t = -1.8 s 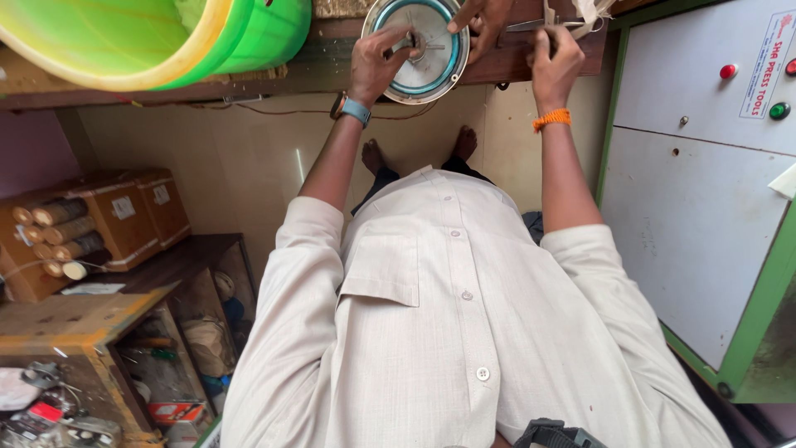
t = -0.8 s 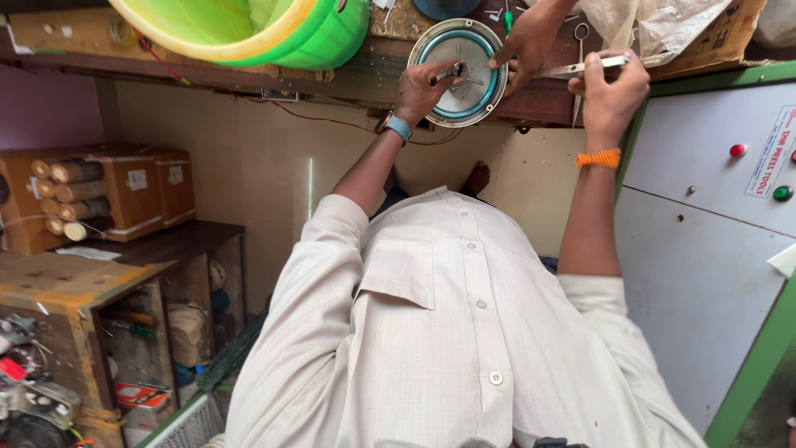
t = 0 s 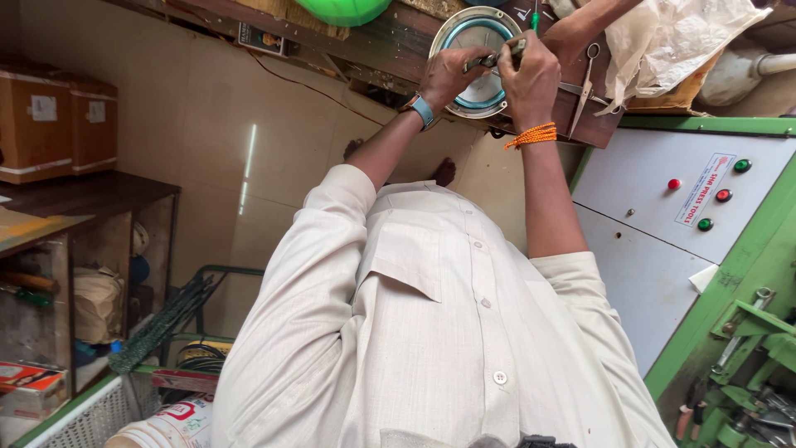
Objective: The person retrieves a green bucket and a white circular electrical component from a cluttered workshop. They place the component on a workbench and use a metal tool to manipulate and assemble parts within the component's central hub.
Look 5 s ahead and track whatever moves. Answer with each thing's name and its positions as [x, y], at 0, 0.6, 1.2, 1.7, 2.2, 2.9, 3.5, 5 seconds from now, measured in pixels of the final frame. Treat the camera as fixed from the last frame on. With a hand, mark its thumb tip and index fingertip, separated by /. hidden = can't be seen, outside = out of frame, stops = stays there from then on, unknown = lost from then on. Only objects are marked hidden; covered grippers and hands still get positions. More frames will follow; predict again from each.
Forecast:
left hand: [498, 66]/[501, 44] [498, 68]/[502, 45] [497, 67]/[507, 36] [462, 54]/[483, 35] [467, 49]/[489, 5] [472, 28]/outside [456, 44]/outside [464, 75]/[461, 32]
right hand: [505, 39]/[515, 39] [522, 37]/[521, 36] [505, 59]/[514, 47] [504, 56]/[517, 52] [502, 59]/[530, 40] [483, 54]/[502, 41] [483, 55]/[495, 41] [488, 56]/[495, 44]

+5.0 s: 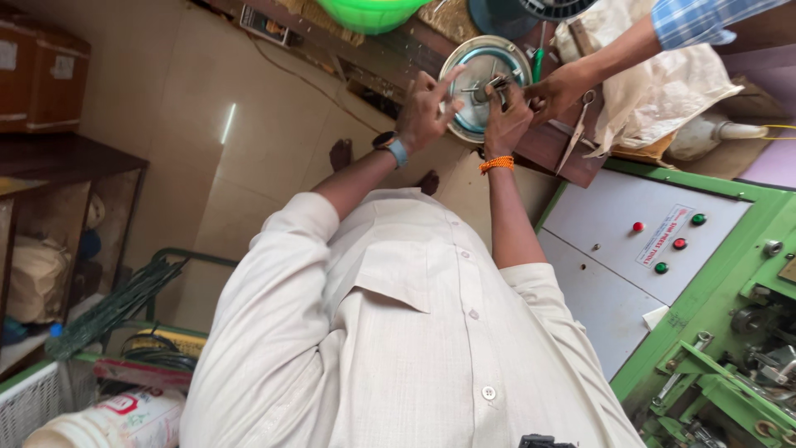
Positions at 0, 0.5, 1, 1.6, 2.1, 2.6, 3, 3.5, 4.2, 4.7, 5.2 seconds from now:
left hand: [466, 99]/[469, 58] [484, 72]/[493, 67] [456, 99]/[463, 98] [497, 105]/[514, 78] [508, 101]/[515, 78] [509, 95]/[522, 67] [489, 54]/[533, 30] [455, 104]/[495, 93] [452, 97]/[484, 53] [480, 65]/[527, 38] [454, 68]/[501, 21]
right hand: [490, 84]/[498, 73] [488, 98]/[500, 82] [489, 89]/[503, 77] [505, 84]/[511, 79] [513, 93]/[515, 92] [536, 82]/[553, 60] [486, 92]/[503, 66] [488, 89]/[498, 79] [489, 88]/[503, 84] [488, 89]/[494, 78] [488, 81]/[503, 65]

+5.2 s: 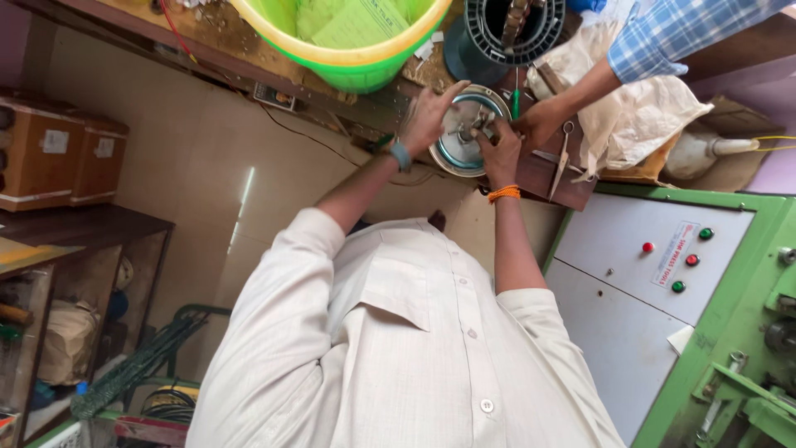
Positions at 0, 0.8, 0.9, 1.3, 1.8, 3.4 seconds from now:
left hand: [441, 116]/[477, 73] [467, 113]/[489, 119] [465, 109]/[473, 117] [473, 117]/[483, 114] [436, 138]/[456, 121] unknown
right hand: [473, 124]/[485, 110] [467, 130]/[478, 112] [464, 131]/[477, 111] [464, 126]/[475, 117] [470, 120]/[487, 107] [526, 156]/[522, 155]

